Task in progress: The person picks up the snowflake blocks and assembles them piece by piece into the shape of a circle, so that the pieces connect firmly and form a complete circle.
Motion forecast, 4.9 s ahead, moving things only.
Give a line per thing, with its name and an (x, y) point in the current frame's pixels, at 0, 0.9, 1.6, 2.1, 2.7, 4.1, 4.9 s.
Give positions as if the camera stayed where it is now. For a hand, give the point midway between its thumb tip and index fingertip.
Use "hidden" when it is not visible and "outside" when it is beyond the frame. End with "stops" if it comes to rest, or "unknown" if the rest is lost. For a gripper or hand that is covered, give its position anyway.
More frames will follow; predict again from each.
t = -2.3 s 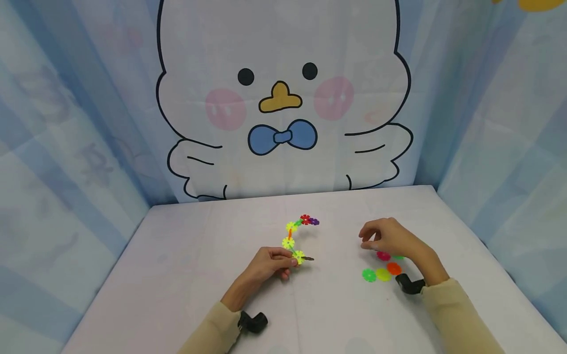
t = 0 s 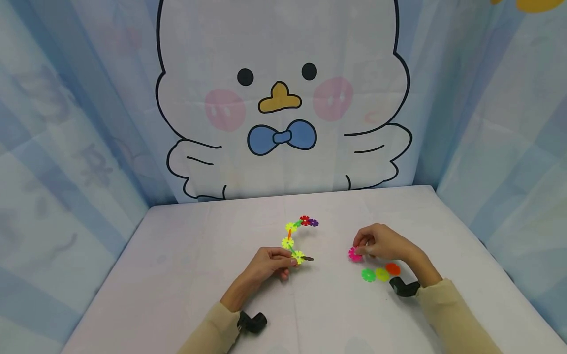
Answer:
curved multicolored snowflake block chain: (288, 242) (288, 242) (287, 242) (286, 242) (286, 242) (286, 241) (292, 230)
pink snowflake block: (355, 255) (320, 260) (316, 261) (315, 261) (315, 262) (314, 261) (304, 263)
right hand: (355, 250) (323, 257) (320, 258) (320, 258) (319, 260) (317, 260) (309, 263)

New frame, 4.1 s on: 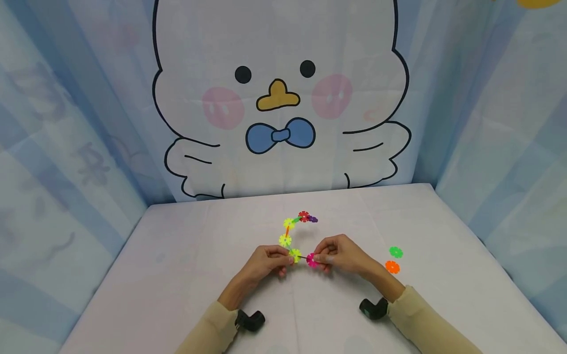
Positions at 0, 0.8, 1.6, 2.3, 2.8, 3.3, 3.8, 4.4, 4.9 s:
curved multicolored snowflake block chain: (285, 240) (291, 228) stops
pink snowflake block: (313, 260) (303, 262) stops
green snowflake block: (396, 252) (396, 252) (395, 252) (395, 251) (394, 251) (394, 251) (371, 247) (333, 256) (314, 260)
right hand: (316, 258) (308, 261) (338, 244) (395, 251) (396, 251) (395, 250) (373, 248) (337, 257) (319, 263)

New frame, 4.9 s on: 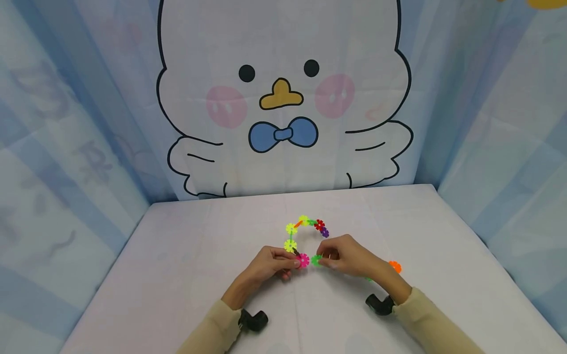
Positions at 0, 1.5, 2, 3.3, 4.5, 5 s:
green snowflake block: (370, 278) hidden hidden hidden (367, 268) (352, 261)
right hand: (321, 262) (315, 261) (314, 261) (324, 263) (369, 267) (353, 259)

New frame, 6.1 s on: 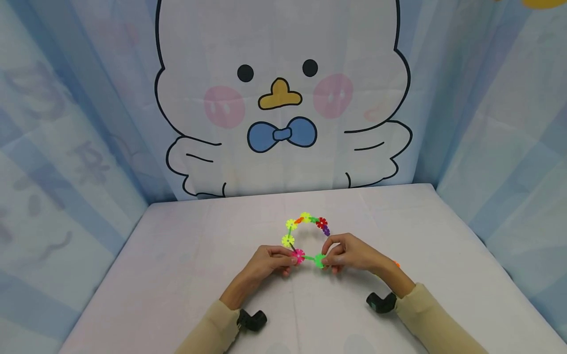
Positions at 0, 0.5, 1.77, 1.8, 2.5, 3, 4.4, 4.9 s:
curved multicolored snowflake block chain: (291, 225) (291, 224) (297, 222) (298, 222) (312, 217) stops
pink snowflake block: (299, 256) (299, 256) (298, 254) (298, 254) (297, 243) stops
green snowflake block: (320, 261) (316, 260) (314, 262) (314, 262) (309, 260) stops
right hand: (324, 259) (322, 259) (319, 260) (319, 261) (314, 258) (312, 261) (380, 271) (382, 270)

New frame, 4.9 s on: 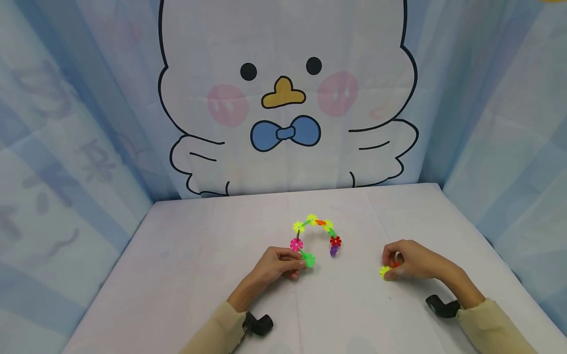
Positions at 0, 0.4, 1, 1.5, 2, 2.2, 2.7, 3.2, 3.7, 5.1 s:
yellow snowflake block: (384, 271) (387, 273) (368, 274) (332, 257) (321, 260) (320, 258) (320, 258) (319, 258) (317, 260) (316, 262)
right hand: (386, 272) (386, 272) (371, 270) (337, 259) (326, 260) (326, 259) (325, 260) (324, 261) stops

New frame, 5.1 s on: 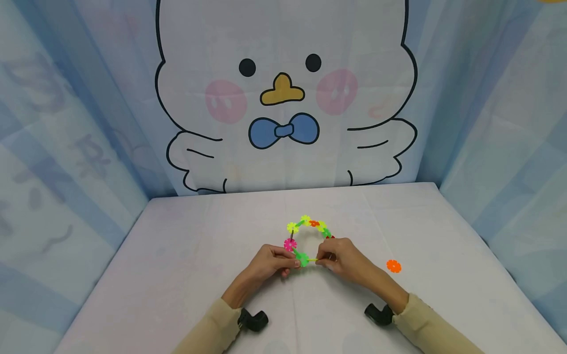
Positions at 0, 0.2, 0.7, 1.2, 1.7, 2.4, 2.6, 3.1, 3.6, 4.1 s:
orange snowflake block: (393, 265) (393, 265) (393, 265) (393, 265) (393, 265) (393, 265) (393, 264) (391, 264) (387, 264) (357, 265)
right hand: (319, 263) (318, 263) (317, 265) (317, 262) (339, 259) (388, 263) (392, 266) (390, 266) (388, 262) (359, 261)

